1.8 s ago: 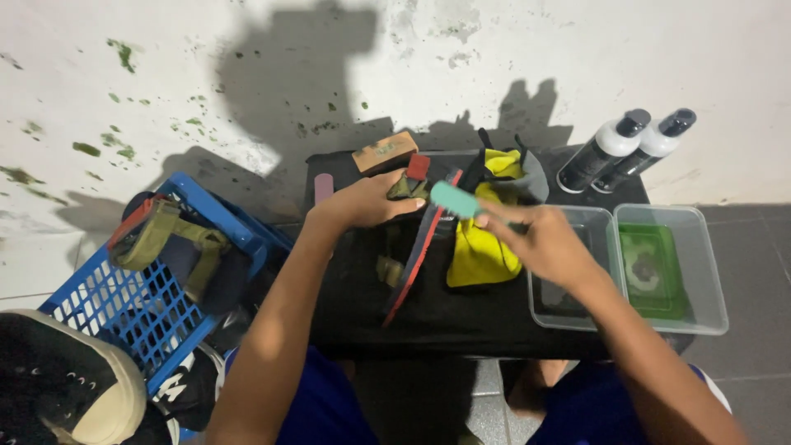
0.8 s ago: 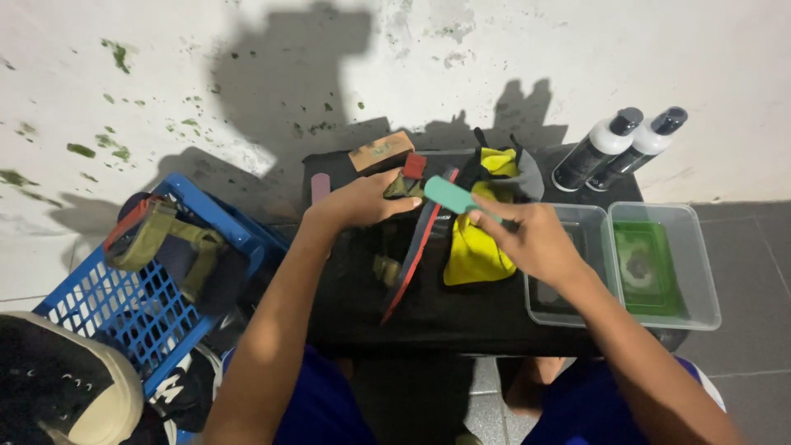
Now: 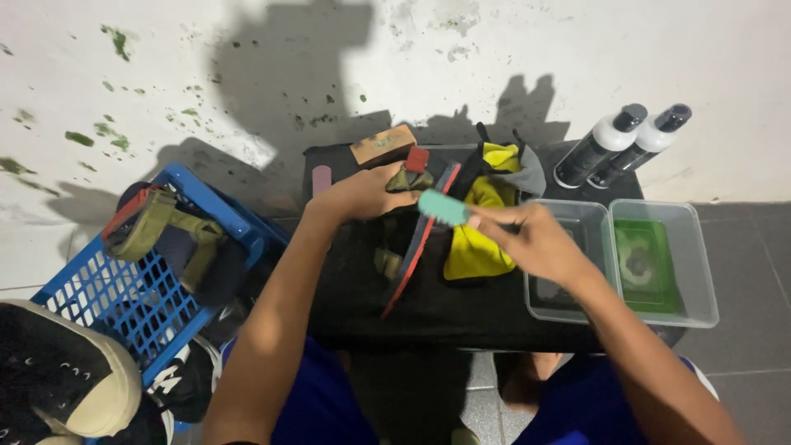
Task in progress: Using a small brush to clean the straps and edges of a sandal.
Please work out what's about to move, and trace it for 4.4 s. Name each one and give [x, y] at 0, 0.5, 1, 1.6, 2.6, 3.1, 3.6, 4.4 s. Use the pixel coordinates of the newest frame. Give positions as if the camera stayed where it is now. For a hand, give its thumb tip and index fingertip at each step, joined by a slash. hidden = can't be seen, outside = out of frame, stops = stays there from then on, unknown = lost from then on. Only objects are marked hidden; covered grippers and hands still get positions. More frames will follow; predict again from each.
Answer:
mint green scrub brush: [444, 208] [429, 240] [441, 219] [431, 241] [420, 259] [441, 214] [436, 207] [491, 156]
left hand: [409, 204]/[408, 169] [391, 211]/[409, 185] [417, 199]/[405, 165] [419, 196]/[402, 163] [420, 197]/[404, 164] [421, 184]/[407, 149] [419, 182]/[402, 147] [439, 168]/[402, 142]
right hand: [476, 225]/[463, 215] [465, 253]/[451, 239] [478, 233]/[460, 223] [470, 252]/[454, 238] [457, 271]/[441, 251] [476, 236]/[464, 218] [467, 229]/[457, 213] [517, 181]/[504, 184]

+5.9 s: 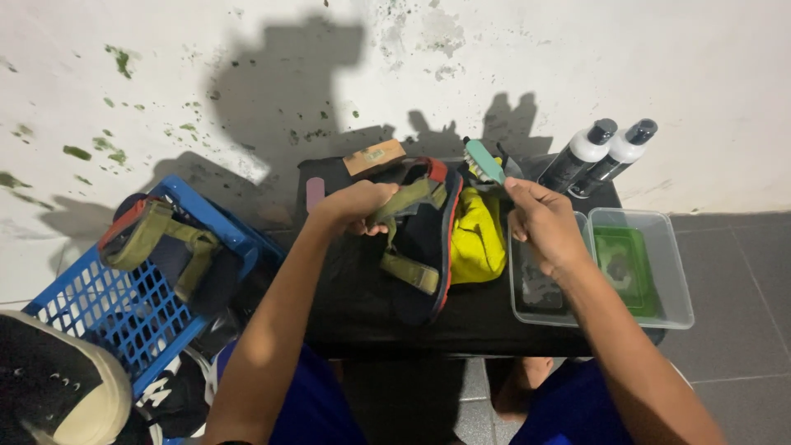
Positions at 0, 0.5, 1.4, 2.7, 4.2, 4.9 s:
mint green scrub brush: [483, 159] [524, 131] [499, 142] [549, 204] [475, 204] [456, 183]
navy sandal with olive and red straps: [419, 240] [433, 203] [408, 203] [409, 218] [410, 227] [391, 228]
left hand: [398, 188]/[388, 213] [403, 181]/[410, 170] [397, 198]/[418, 188] [434, 208]/[417, 206] [410, 198]/[403, 210] [409, 184]/[388, 219]
right hand: [506, 182]/[499, 183] [547, 163]/[527, 162] [523, 184]/[506, 173] [596, 214]/[575, 215] [495, 221]/[502, 212] [474, 206]/[481, 188]

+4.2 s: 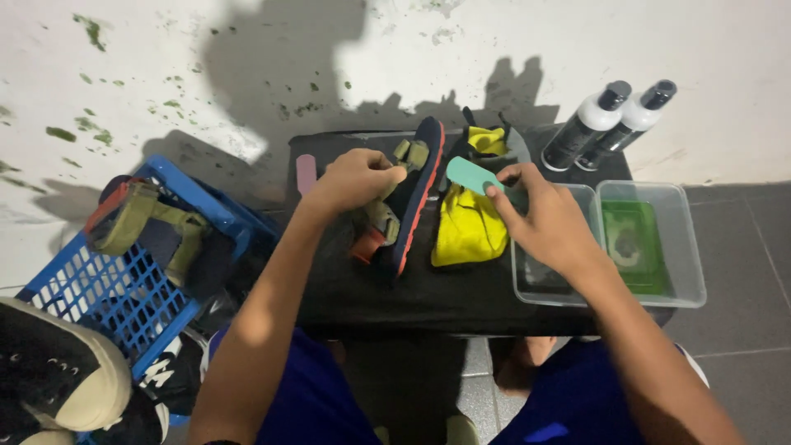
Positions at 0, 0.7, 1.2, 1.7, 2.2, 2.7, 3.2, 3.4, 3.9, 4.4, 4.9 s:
mint green scrub brush: [472, 177] [452, 155] [430, 161] [412, 165] [428, 156] [437, 146] [431, 152] [434, 146] [435, 142] [435, 144] [415, 163]
navy sandal with olive and red straps: [404, 204] [383, 205] [373, 202] [379, 199] [378, 202] [374, 201] stops
left hand: [402, 172]/[396, 185] [401, 157]/[380, 195] [390, 159]/[379, 167] [394, 155]/[381, 176] [393, 165]/[380, 187] [394, 163]/[365, 188] [390, 164]/[375, 187] [391, 163]/[371, 188] [391, 164]/[373, 188] [388, 162]/[364, 190] [386, 161]/[364, 189]
right hand: [494, 196]/[502, 185] [471, 179]/[479, 159] [448, 186]/[452, 167] [432, 191]/[433, 178] [446, 181]/[449, 168] [453, 171]/[457, 164] [446, 176]/[451, 171] [446, 173]/[452, 168] [443, 166]/[452, 169] [446, 173]/[452, 170] [433, 194]/[440, 182]

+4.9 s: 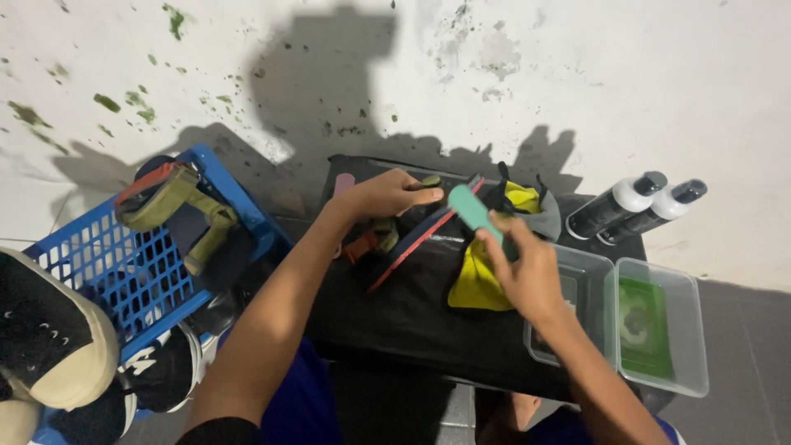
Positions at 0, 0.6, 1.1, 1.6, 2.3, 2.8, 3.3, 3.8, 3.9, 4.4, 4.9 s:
mint green scrub brush: [468, 206] [439, 237] [454, 215] [424, 250] [435, 237] [426, 245] [457, 220] [436, 237] [411, 260] [447, 222] [462, 212]
left hand: [437, 198]/[409, 219] [439, 197]/[404, 219] [437, 192]/[397, 206] [439, 193]/[401, 209] [440, 195]/[402, 210] [442, 194]/[404, 212] [441, 193]/[403, 209] [443, 195]/[406, 212] stops
right hand: [480, 238]/[488, 228] [453, 265]/[459, 251] [469, 247]/[476, 235] [442, 283]/[445, 266] [449, 268]/[452, 254] [445, 273]/[448, 259] [476, 250]/[478, 234] [453, 270]/[455, 254] [431, 286]/[430, 272] [463, 248]/[469, 238] [478, 247]/[483, 229]

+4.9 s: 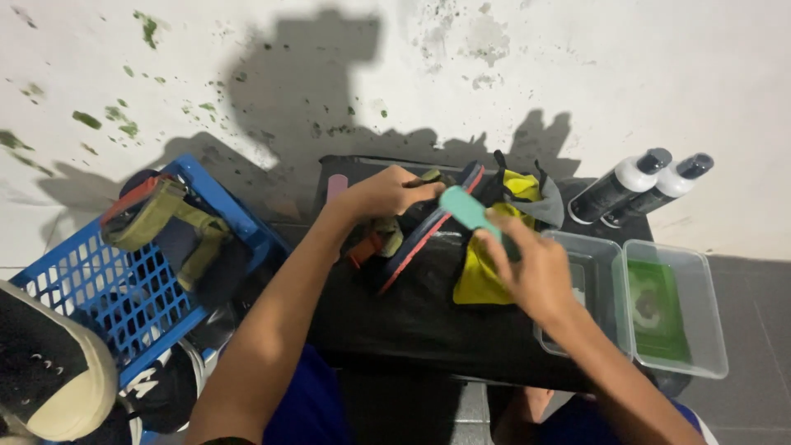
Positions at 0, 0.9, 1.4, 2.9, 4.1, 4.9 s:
mint green scrub brush: [463, 206] [583, 251] [579, 253] [400, 284] [392, 296] [388, 298]
left hand: [443, 191]/[409, 213] [451, 192]/[405, 196] [454, 191]/[407, 197] [444, 188]/[402, 209] [444, 192]/[402, 211] [449, 192]/[402, 199]
right hand: [484, 241]/[488, 222] [602, 277]/[611, 261] [598, 285]/[609, 265] [421, 306]/[420, 292] [420, 317]/[417, 306] [415, 324]/[409, 299]

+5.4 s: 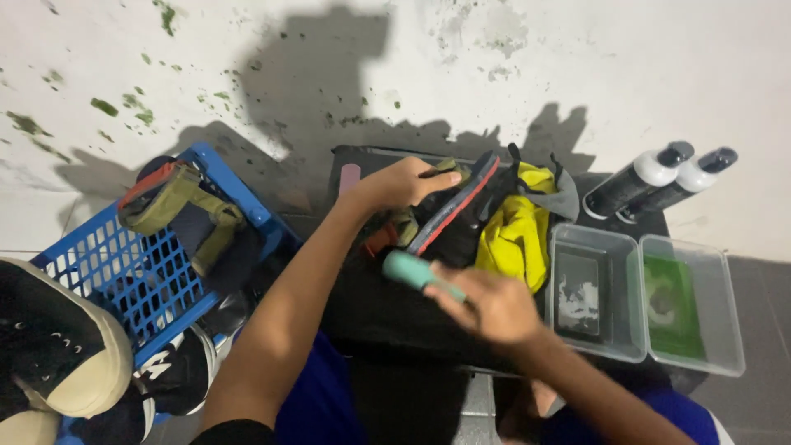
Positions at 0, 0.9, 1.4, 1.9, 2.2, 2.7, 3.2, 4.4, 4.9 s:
mint green scrub brush: [408, 269] [423, 255] [464, 216] [453, 227] [481, 200] [467, 213] [450, 227] [470, 211] [524, 180]
navy sandal with olive and red straps: [433, 214] [427, 215] [429, 219] [430, 216] [430, 217] [429, 215] [434, 215] [432, 219] [424, 228]
right hand: [435, 291]/[435, 278] [451, 280]/[450, 266] [484, 246]/[487, 230] [474, 259]/[476, 243] [499, 231]/[508, 218] [485, 247]/[484, 232] [472, 255]/[472, 242] [493, 240]/[493, 225] [544, 208]/[541, 204]

